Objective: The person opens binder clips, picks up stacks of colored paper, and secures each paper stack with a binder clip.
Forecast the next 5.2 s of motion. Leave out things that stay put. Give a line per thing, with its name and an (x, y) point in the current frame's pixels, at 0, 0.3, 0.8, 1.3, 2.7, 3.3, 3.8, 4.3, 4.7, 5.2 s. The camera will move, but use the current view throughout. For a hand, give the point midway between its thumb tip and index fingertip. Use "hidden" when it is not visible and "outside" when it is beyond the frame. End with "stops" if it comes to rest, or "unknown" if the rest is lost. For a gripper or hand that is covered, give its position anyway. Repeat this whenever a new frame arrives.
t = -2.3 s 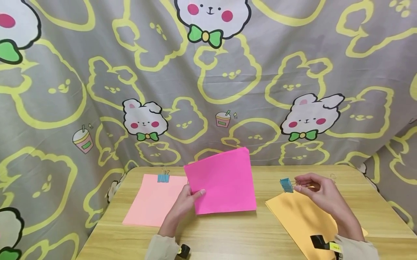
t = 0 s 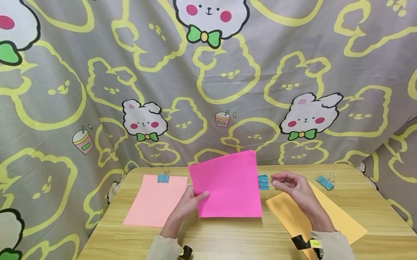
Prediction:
hot pink paper stack: (227, 186) (227, 186) (228, 187) (229, 187) (229, 188) (233, 204) (236, 219) (234, 223) (229, 225) (221, 219)
blue binder clip: (264, 182) (263, 183) (261, 184) (259, 184) (256, 183) (257, 189) (254, 200) (250, 204) (245, 205) (231, 192)
left hand: (210, 193) (210, 193) (211, 193) (211, 193) (212, 194) (210, 193) (213, 203) (221, 202) (217, 200) (205, 194)
right hand: (275, 182) (273, 182) (271, 183) (269, 183) (267, 181) (266, 184) (259, 193) (254, 195) (253, 196) (260, 192)

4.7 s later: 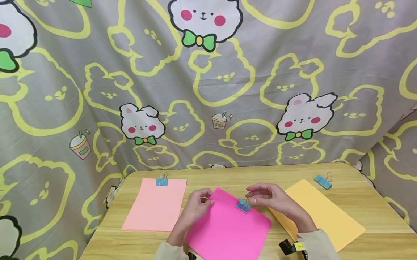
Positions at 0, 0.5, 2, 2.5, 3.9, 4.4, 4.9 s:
hot pink paper stack: (228, 227) (220, 221) (217, 219) stops
blue binder clip: (244, 206) (229, 193) (219, 190) stops
blue binder clip: (323, 182) (323, 182) hidden (321, 182) (336, 176) (356, 189) (363, 198)
left hand: (215, 202) (204, 196) (197, 202) (219, 201) (281, 206) (283, 216) (281, 216)
right hand: (251, 197) (258, 193) (323, 174) (331, 183) (340, 175) (363, 182) (368, 190)

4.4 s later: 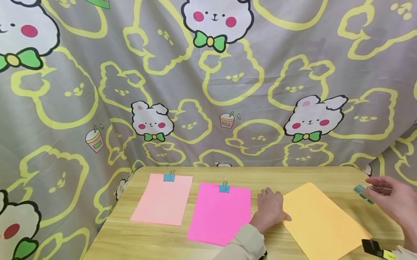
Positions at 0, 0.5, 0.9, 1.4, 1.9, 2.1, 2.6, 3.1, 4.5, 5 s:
orange-yellow paper stack: (320, 220) (321, 221) (321, 221) (322, 223) (313, 228) (308, 226) (300, 225) (287, 215) (254, 193) (254, 192)
blue binder clip: (364, 193) (370, 202) (370, 203) (368, 202) (366, 201) (365, 202) (361, 201) (361, 201) (338, 202) (341, 205)
left hand: (287, 216) (286, 216) (286, 210) (287, 213) (282, 211) (282, 211) (278, 204) (269, 203) (239, 193) (238, 196)
right hand: (371, 186) (376, 194) (375, 195) unknown

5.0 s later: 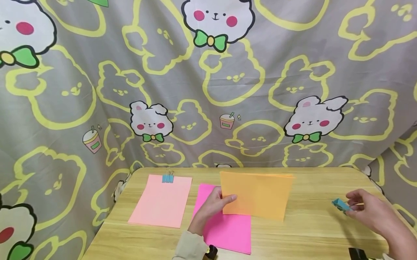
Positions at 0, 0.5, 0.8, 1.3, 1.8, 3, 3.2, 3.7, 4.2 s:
orange-yellow paper stack: (256, 194) (256, 195) (255, 192) (252, 191) (248, 193) (241, 194) stops
blue binder clip: (342, 206) (336, 203) (332, 201) (324, 199) (324, 201) (322, 200) (319, 198) (316, 194) (311, 193)
left hand: (238, 198) (238, 200) (238, 197) (235, 193) (233, 193) (224, 188) stops

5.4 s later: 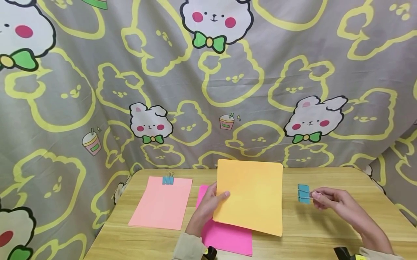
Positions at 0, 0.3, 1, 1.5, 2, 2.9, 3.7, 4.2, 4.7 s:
orange-yellow paper stack: (249, 196) (250, 197) (252, 198) (253, 197) (254, 196) (256, 196) (257, 206) (261, 208) (275, 215)
blue binder clip: (304, 194) (301, 193) (295, 193) (291, 193) (287, 193) (285, 193) (283, 199) (287, 200) (297, 199)
left hand: (231, 189) (232, 190) (234, 190) (235, 189) (236, 189) (236, 188) (237, 193) (237, 192) (241, 198)
right hand: (314, 195) (311, 195) (305, 194) (301, 195) (297, 195) (294, 195) (293, 196) (296, 196) (305, 190)

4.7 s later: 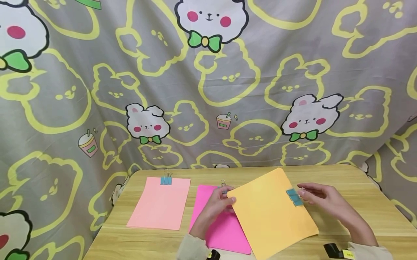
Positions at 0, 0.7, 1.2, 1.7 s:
orange-yellow paper stack: (273, 213) (287, 214) (290, 217) (293, 222)
blue binder clip: (295, 197) (300, 189) (301, 190) (295, 195)
left hand: (239, 197) (251, 217) (252, 222) (238, 211)
right hand: (302, 188) (308, 179) (307, 180) (296, 184)

